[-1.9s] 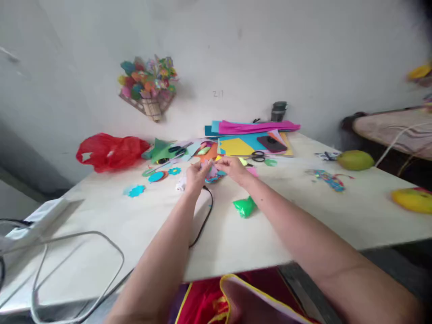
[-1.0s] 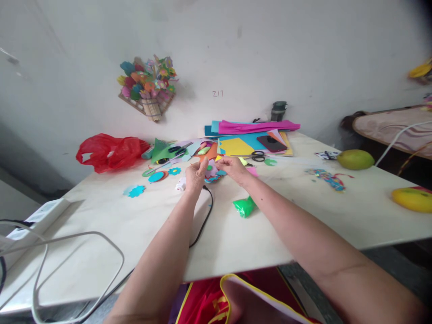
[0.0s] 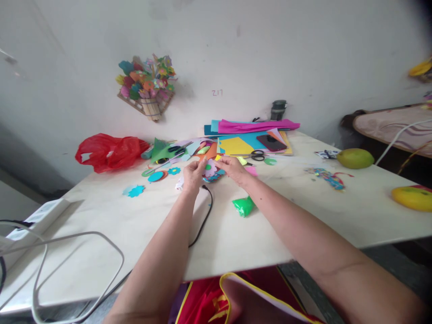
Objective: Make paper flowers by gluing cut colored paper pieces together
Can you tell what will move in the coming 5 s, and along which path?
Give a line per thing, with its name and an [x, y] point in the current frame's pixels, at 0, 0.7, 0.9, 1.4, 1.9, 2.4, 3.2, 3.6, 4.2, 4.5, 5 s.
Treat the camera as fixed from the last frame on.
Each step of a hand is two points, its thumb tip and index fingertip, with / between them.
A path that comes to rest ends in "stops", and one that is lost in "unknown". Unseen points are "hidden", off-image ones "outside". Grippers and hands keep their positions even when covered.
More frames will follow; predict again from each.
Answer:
lilac paper flower with green center: [210, 167] [211, 167] [211, 166] [211, 166] [211, 166] [211, 165] [211, 166] [211, 167] [197, 160] [183, 156] [165, 159]
left hand: [208, 158]/[203, 170] [209, 158]/[204, 169] [208, 157]/[205, 167] [209, 158]/[206, 168] [207, 158]/[204, 168] [208, 159]/[205, 169] [209, 159]/[205, 169] [211, 160]/[207, 169] [193, 153]/[195, 160] [179, 149]/[180, 158] [159, 153]/[161, 162]
right hand: [213, 162]/[216, 168] [211, 164]/[217, 170] [213, 160]/[215, 169] [211, 164]/[216, 170] [214, 167]/[213, 158] [213, 167]/[210, 162] [215, 166]/[210, 161] [213, 165]/[211, 163] [210, 164]/[210, 164] [196, 174]/[199, 175] [191, 192]/[189, 177]

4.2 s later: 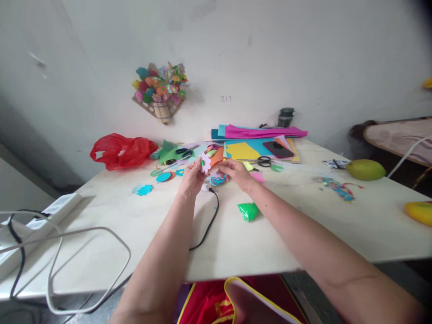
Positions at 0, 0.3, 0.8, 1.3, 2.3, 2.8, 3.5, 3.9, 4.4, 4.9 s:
lilac paper flower with green center: [206, 163] [192, 158] [174, 160] [172, 159] [184, 168] [184, 168] [184, 168] [185, 168] [185, 168] [178, 166]
white hot glue gun: [205, 186] [205, 186] [188, 186] [201, 144] [202, 163] [203, 163] [204, 162] [204, 162] [204, 162] [208, 158]
left hand: [202, 156]/[203, 163] [189, 152]/[189, 161] [169, 154]/[171, 163] [165, 153]/[170, 159] [179, 163]/[181, 166] [180, 163]/[181, 164] [181, 164]/[182, 164] [181, 163]/[182, 164] [181, 163]/[182, 166] [173, 161]/[173, 164]
right hand: [218, 167]/[218, 168] [203, 176]/[206, 178] [197, 194]/[195, 179] [197, 154]/[199, 155] [200, 173]/[202, 175] [199, 173]/[204, 176] unknown

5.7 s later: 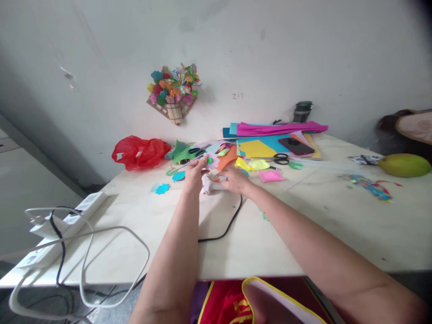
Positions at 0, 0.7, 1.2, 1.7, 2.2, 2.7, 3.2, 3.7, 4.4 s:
lilac paper flower with green center: [212, 161] [220, 166] [222, 165] [220, 163] [220, 164] [218, 167] stops
left hand: [207, 156]/[206, 163] [219, 161]/[214, 169] [218, 160]/[214, 169] [214, 160]/[212, 169] [215, 160]/[212, 168] [220, 163]/[213, 171] [219, 162]/[214, 171] [220, 164]/[218, 169] [218, 163]/[214, 171]
right hand: [221, 182]/[214, 178] [219, 165]/[225, 168] [225, 155]/[224, 165] [229, 153]/[233, 161] [223, 164]/[226, 167] [218, 169]/[226, 171] stops

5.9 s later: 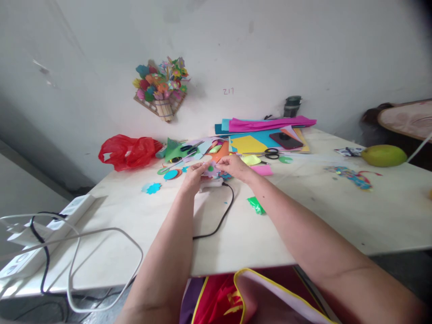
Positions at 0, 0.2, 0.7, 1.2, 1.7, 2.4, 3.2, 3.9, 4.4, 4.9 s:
lilac paper flower with green center: [211, 167] [211, 167] [213, 164] [214, 162] [215, 161] [216, 161] [218, 161] [221, 161] [192, 154] [188, 169]
left hand: [212, 162]/[209, 168] [213, 163]/[208, 170] [210, 163]/[207, 167] [213, 167]/[211, 170] [216, 166]/[213, 172] [217, 166]/[215, 172] [220, 166]/[216, 173] [221, 166]/[217, 173] [192, 157]/[191, 164] unknown
right hand: [214, 167]/[218, 170] [213, 166]/[218, 169] [215, 162]/[221, 166] [213, 161]/[218, 164] [214, 156]/[219, 163] [215, 155]/[218, 162] [213, 161]/[217, 164] [214, 158]/[217, 162] [218, 151]/[219, 161] [221, 154]/[222, 161]

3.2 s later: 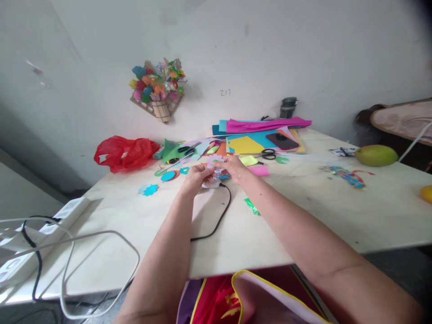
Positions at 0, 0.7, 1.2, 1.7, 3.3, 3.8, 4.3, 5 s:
lilac paper flower with green center: [215, 162] [218, 162] [189, 155] [185, 170] hidden hidden hidden hidden
yellow paper scrap: [248, 160] [248, 160] [248, 160] [248, 160] [240, 159] [235, 159] stops
left hand: [217, 168]/[214, 174] [218, 167]/[215, 174] [189, 158]/[188, 165] unknown
right hand: [210, 163]/[214, 165] [212, 159]/[214, 163] [215, 152]/[216, 162] [218, 155]/[219, 163] [224, 155]/[227, 158] [234, 166]/[228, 164] [232, 174]/[227, 168] [233, 169]/[233, 171]

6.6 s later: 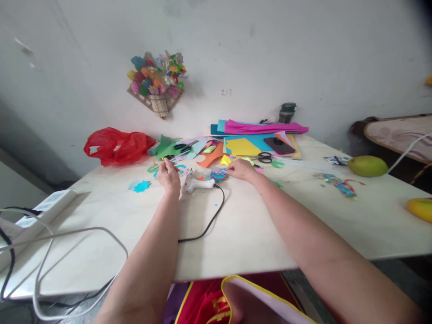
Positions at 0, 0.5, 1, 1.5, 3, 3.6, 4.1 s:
yellow paper scrap: [229, 161] [230, 161] [230, 160] [229, 160] [240, 163] [231, 162] [231, 162]
left hand: [165, 159]/[175, 163] [168, 159]/[177, 165] [171, 158]/[179, 165] [172, 158]/[180, 164] [220, 157]/[222, 159] [215, 156]/[217, 160] [219, 158]/[220, 163]
right hand: [229, 171]/[227, 173] [229, 172]/[226, 173] [228, 170]/[225, 172] [228, 169]/[226, 169] [235, 154]/[232, 154] [238, 168]/[236, 163] [237, 164]/[234, 164]

